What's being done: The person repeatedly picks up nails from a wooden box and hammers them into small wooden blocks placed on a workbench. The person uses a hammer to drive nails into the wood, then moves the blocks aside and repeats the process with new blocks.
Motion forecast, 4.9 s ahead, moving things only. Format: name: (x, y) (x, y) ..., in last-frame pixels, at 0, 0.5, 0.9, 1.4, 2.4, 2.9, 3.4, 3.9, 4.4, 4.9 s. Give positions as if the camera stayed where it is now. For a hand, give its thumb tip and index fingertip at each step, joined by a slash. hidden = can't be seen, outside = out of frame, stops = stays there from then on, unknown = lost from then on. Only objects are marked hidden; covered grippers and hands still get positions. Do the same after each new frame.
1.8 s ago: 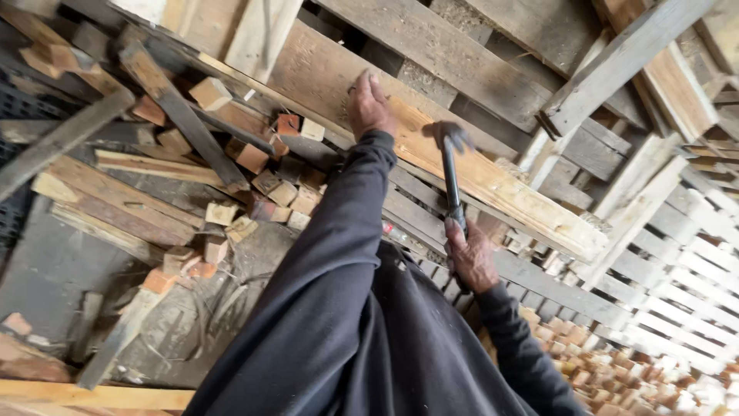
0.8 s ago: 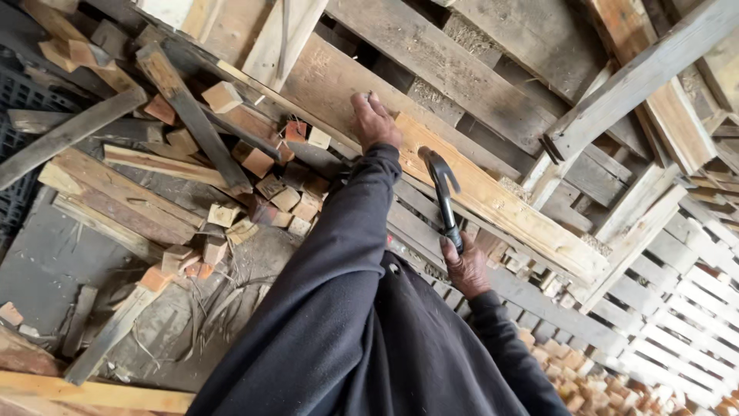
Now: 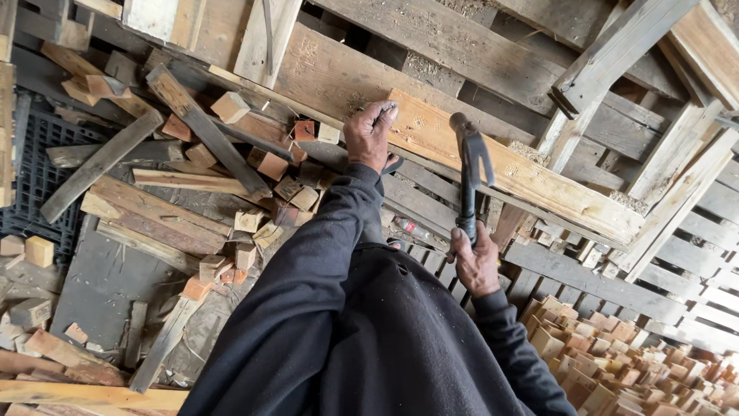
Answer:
claw hammer: (469, 187) (478, 169) (594, 149) (728, 206) (458, 142) (456, 123) (497, 72) stops
orange-tan plank with blocks nailed on: (510, 173) (510, 173) (510, 173) (510, 173) (510, 173) (510, 173) (510, 173) (497, 183) (462, 58) outside
left hand: (392, 109)/(393, 101) (400, 115)/(400, 106) (376, 116)/(379, 112) (380, 116)/(384, 115) (358, 107)/(372, 122) outside (370, 109)/(373, 126) (432, 189)/(430, 183) (384, 7)/(389, 30) outside
right hand: (454, 228)/(456, 230) (475, 200)/(459, 200) (500, 216)/(485, 203) (637, 257)/(606, 186) (451, 183)/(453, 189) (454, 170)/(459, 174) (499, 160)/(503, 152) (542, 200)/(555, 199) (530, 110)/(518, 121) outside

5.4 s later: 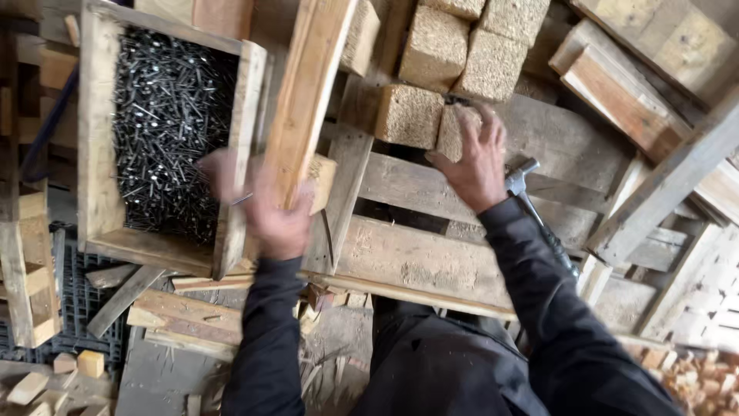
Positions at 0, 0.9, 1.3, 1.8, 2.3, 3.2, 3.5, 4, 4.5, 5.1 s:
pressed woodchip block: (410, 116) (417, 162) (513, 296) (512, 309) (512, 309) (512, 309) (512, 309) (512, 309) (503, 304) (494, 299)
pressed woodchip block: (461, 133) (459, 215) (551, 312) (538, 309) (536, 309) (573, 339) (589, 352) (589, 352) (574, 343) (557, 332)
pressed woodchip block: (434, 49) (434, 49) (434, 49) (434, 49) (434, 66) (627, 408) (616, 389) (606, 338) (638, 343) (638, 343)
left hand: (313, 182)/(270, 155) (397, 180)/(424, 120) (519, 298)/(551, 276) (437, 101)/(438, 41) (453, 60)/(420, 14) (607, 360)/(576, 327) (606, 366)/(584, 339) (613, 332)/(612, 305) (624, 338)/(622, 303) (468, 313)/(500, 275)
right hand: (428, 153)/(457, 96) (439, 252)/(485, 191) (530, 335)/(556, 291) (521, 328)/(552, 290) (523, 325)/(548, 290) outside/(649, 405) (576, 411)/(614, 407) (542, 407)/(548, 397) (553, 383)/(558, 373) (497, 319)/(552, 292)

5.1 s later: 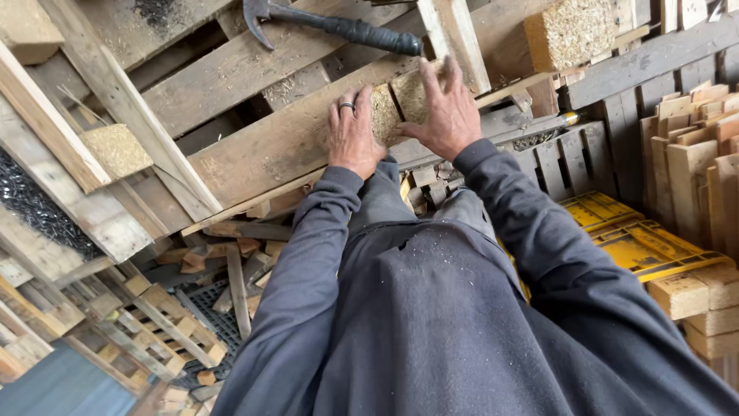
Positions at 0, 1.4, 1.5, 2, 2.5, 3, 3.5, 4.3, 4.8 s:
pressed woodchip block: (376, 116) (336, 123) (326, 124) (323, 122) (305, 144) (319, 149) stops
pressed woodchip block: (418, 95) (422, 87) (420, 84) (419, 83) (421, 88) (422, 90) (424, 91) (424, 85) (424, 81)
weathered gray-tan plank: outside outside outside outside outside outside outside (446, 88) (457, 96)
left hand: (378, 149)/(363, 86) (337, 127)/(315, 96) (315, 109)/(323, 105) (322, 110)/(308, 104) (318, 179)/(294, 110) outside outside (459, 128)/(437, 71) (407, 141)/(401, 83)
right hand: (401, 134)/(427, 55) (463, 101)/(404, 61) (461, 95)/(402, 58) (458, 92)/(400, 59) (463, 95)/(406, 60) (435, 144)/(404, 74) (417, 137)/(409, 72) (434, 139)/(413, 82) (630, 58)/(637, 50)

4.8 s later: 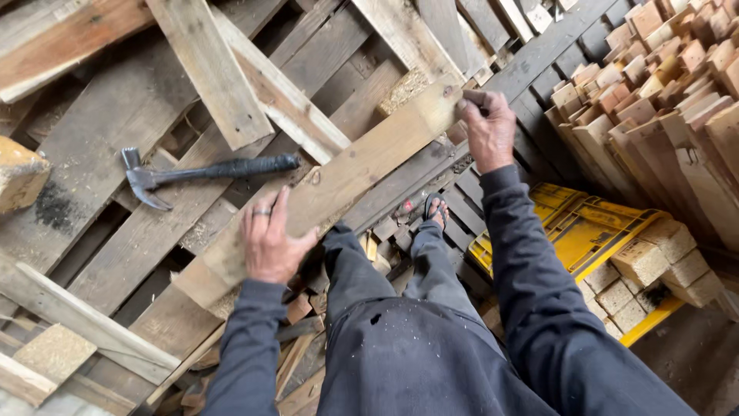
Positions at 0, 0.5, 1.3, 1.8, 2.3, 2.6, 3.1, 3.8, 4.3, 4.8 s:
weathered gray-tan plank: (329, 191) (330, 196) (314, 203) (311, 202) (310, 201) (328, 162) stops
left hand: (315, 232)/(286, 190) (359, 216)/(317, 177) (408, 146)/(402, 98) (415, 146)/(408, 97) (414, 144)/(408, 98) (426, 133)/(416, 83) (264, 252)/(232, 248) outside outside outside
right hand: (464, 101)/(468, 92) (439, 117)/(441, 90) (396, 145)/(431, 103) (398, 146)/(432, 104) (402, 141)/(434, 101) (414, 144)/(449, 99) (327, 239)/(318, 233) outside (67, 380)/(65, 387) (47, 383)/(41, 384)

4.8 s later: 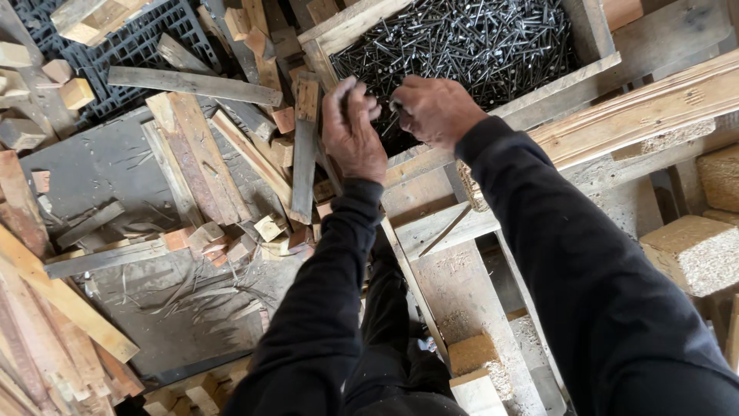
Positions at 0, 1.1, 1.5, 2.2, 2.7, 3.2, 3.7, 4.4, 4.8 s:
claw hammer: (557, 415) (557, 415) (557, 415) (557, 415) (557, 415) (573, 405) (559, 384) outside outside
handful of steel nails: (360, 106) (408, 90) (484, 208) outside outside outside outside outside outside
left hand: (354, 93)/(353, 78) (384, 51)/(415, 45) (499, 176)/(499, 194) (544, 395)/outside outside outside outside outside outside
right hand: (403, 118)/(405, 110) (463, 99)/(456, 87) (512, 194)/(514, 184) outside outside outside outside outside outside

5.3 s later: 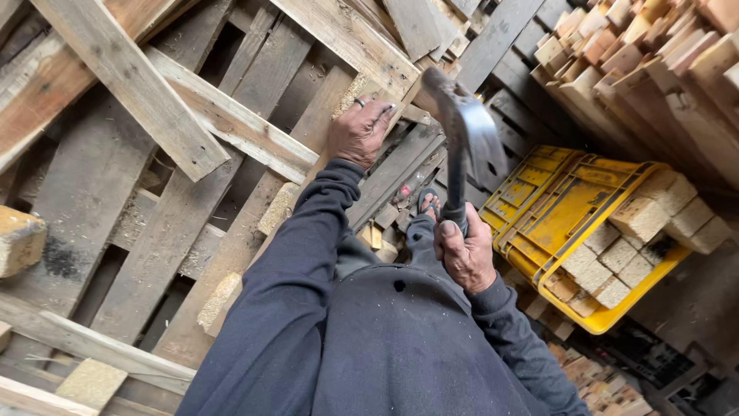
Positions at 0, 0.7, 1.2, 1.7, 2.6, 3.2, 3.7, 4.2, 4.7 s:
claw hammer: (456, 168) (514, 146) outside (727, 189) (431, 148) (417, 155) (423, 154) (427, 155) (440, 135)
handful of steel nails: (359, 116) (373, 109) hidden hidden (315, 93) (334, 122) (350, 140) (337, 129) hidden
left hand: (391, 111)/(388, 103) (377, 101)/(380, 75) (348, 79)/(351, 73) (347, 84)/(334, 58) (300, 67)/(312, 67) (322, 103)/(336, 93) (341, 112)/(348, 112) (342, 97)/(344, 94) (372, 96)/(369, 85)
right hand: (442, 223)/(437, 219) (465, 205)/(456, 205) (528, 195)/(505, 193) (639, 177)/(608, 177) (436, 197)/(435, 204) (417, 202)/(416, 209) (424, 199)/(423, 208) (427, 199)/(428, 207) (431, 191)/(432, 193)

